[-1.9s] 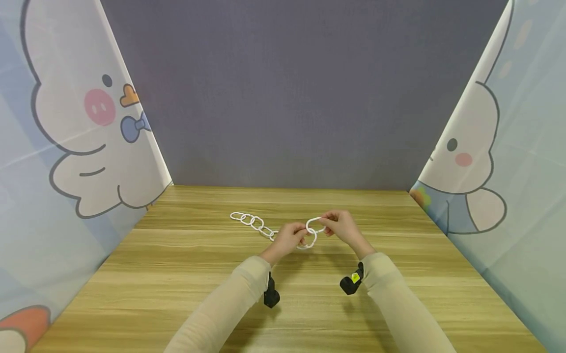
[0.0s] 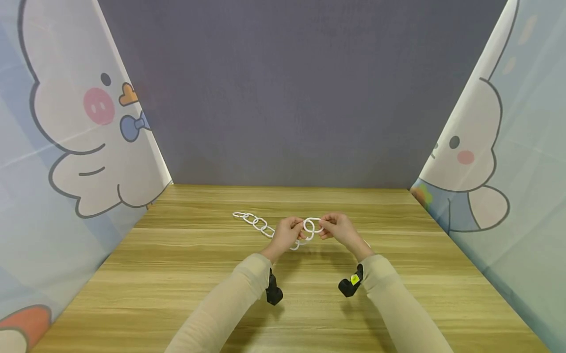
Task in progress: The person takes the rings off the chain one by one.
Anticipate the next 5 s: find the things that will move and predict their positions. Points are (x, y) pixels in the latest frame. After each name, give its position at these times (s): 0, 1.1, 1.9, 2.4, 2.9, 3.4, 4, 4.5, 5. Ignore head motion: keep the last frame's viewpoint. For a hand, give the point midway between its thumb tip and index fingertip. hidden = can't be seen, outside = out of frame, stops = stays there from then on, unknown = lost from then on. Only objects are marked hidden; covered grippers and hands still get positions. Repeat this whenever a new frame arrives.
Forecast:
white plastic ring: (314, 226) (316, 225) (322, 220) (329, 219) (335, 221) (339, 225) (341, 230) (341, 235) (341, 238)
right hand: (320, 226) (320, 225) (327, 220) (335, 219) (341, 222) (346, 226) (348, 231) (347, 236) (349, 239)

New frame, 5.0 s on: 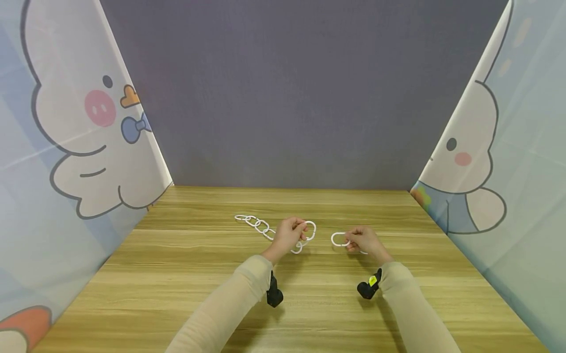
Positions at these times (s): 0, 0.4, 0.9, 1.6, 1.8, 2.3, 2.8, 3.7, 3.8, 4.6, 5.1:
white plastic ring: (341, 239) (340, 242) (341, 245) (343, 248) stops
right hand: (348, 240) (347, 243) (348, 246) (349, 249) (348, 250) (349, 252) (348, 252) (346, 235) (346, 233) (340, 221) (335, 216)

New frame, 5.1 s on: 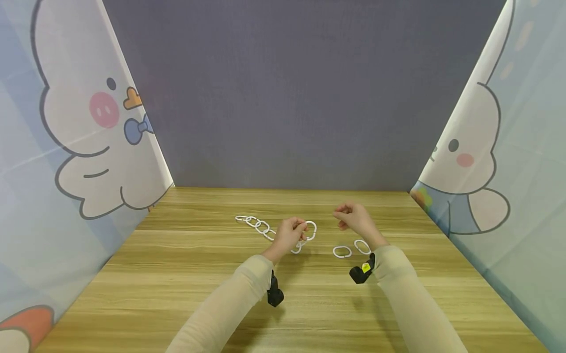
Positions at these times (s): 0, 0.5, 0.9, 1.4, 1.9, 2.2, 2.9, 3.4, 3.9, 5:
right hand: (335, 216) (326, 214) (319, 217) (314, 222) (312, 227) (312, 227) (313, 224) (314, 223) stops

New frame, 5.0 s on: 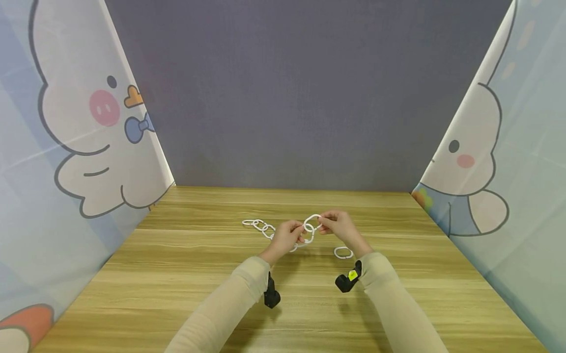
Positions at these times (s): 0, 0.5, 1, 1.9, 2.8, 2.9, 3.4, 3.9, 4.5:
white plastic ring: (313, 223) (312, 223) (311, 223) (310, 224) (312, 227) (311, 227) (314, 223) (320, 216) (329, 211)
right hand: (319, 222) (318, 223) (318, 224) (318, 226) (315, 229) (316, 228) (318, 224) (327, 217) (336, 212)

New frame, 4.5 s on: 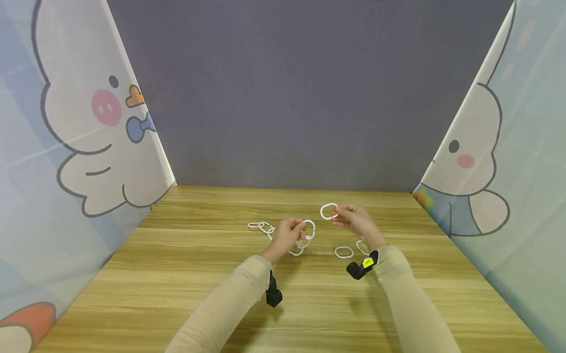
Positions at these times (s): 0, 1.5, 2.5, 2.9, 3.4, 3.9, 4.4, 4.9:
white plastic ring: (330, 211) (343, 217) (343, 230) (343, 233) (343, 236) stops
right hand: (337, 212) (349, 219) (350, 231) (349, 234) (350, 235) stops

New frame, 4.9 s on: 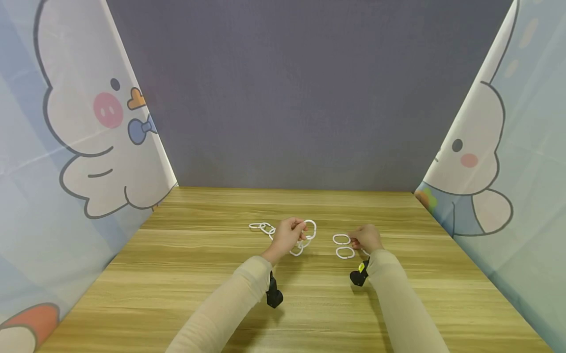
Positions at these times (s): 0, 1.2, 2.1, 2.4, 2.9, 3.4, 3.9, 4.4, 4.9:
right hand: (351, 239) (346, 219) (332, 212) (326, 212) (319, 217) (313, 222) (311, 225) (313, 225) (316, 222)

